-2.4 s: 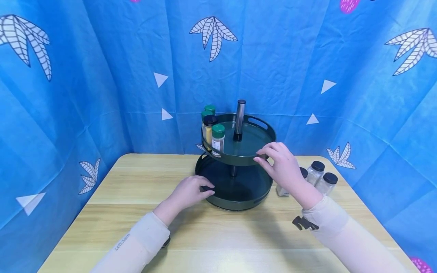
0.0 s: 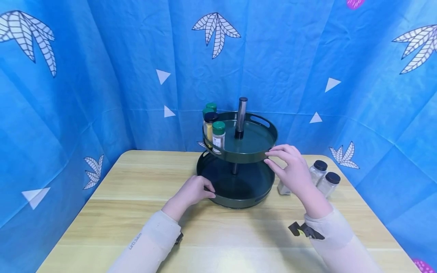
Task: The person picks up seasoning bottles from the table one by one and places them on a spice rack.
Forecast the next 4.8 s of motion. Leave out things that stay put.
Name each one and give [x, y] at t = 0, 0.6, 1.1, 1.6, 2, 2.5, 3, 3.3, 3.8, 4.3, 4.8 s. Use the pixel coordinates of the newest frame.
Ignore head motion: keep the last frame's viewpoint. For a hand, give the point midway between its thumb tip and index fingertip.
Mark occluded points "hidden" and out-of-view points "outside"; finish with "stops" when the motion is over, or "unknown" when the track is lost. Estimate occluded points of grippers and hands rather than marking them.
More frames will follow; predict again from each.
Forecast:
right hand: [264, 159] [279, 166] [281, 174] [284, 177] [285, 177] [285, 175] stops

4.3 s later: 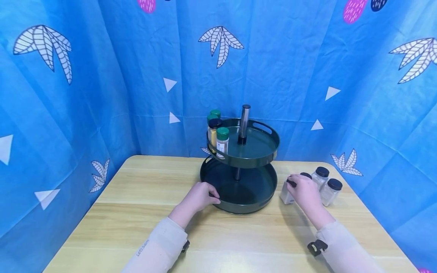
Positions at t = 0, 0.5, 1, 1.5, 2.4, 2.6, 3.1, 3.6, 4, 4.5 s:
square glass spice jar with black lid: [289, 192] [289, 190] [285, 186] [275, 185] [257, 187] [254, 188] [248, 190] [244, 192] [240, 193] [239, 193]
right hand: [286, 181] [288, 179] [283, 175] [272, 174] [252, 177] [249, 178] [244, 180] [239, 183] [235, 186] [232, 188]

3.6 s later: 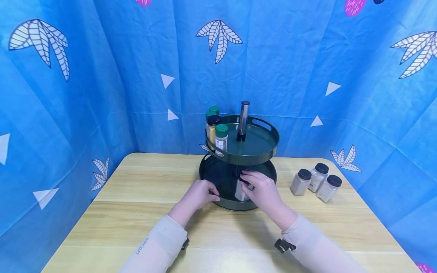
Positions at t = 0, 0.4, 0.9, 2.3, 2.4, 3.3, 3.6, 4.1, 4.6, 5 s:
right hand: [238, 180] [234, 183] [231, 185] [232, 188] [232, 188] [242, 185] [246, 184] [254, 180] [265, 176] [277, 173]

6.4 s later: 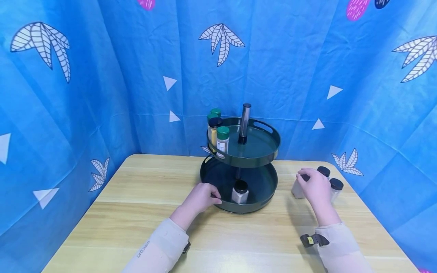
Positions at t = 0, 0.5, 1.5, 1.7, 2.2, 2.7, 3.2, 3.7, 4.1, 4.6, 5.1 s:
square glass spice jar with black lid: [300, 187] [301, 187] [301, 187] [301, 187] [300, 188] [298, 190] [298, 189] [296, 188] [294, 188] [287, 188] [282, 189]
right hand: [297, 174] [299, 175] [299, 176] [299, 176] [299, 177] [298, 178] [298, 177] [296, 176] [294, 175] [288, 174] [281, 173]

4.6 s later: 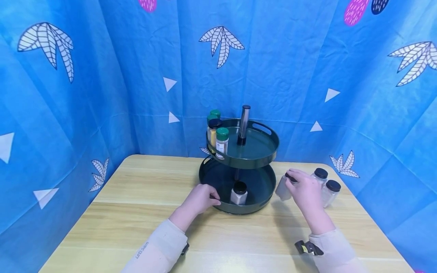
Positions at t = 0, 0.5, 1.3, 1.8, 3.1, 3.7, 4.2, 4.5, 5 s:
square glass spice jar with black lid: [285, 187] [279, 187] [273, 185] [267, 185] [255, 190] stops
right hand: [286, 175] [279, 174] [272, 173] [265, 174] [250, 182] [248, 185] [249, 188] stops

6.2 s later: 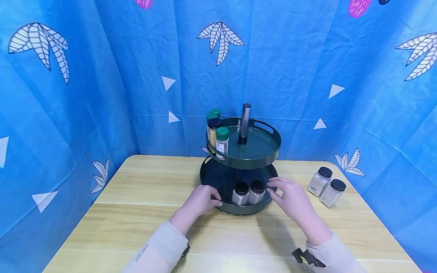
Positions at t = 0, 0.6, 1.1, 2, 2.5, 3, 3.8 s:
right hand: [266, 188] [287, 184] [301, 182] [319, 180] [327, 181] [330, 184] [330, 185]

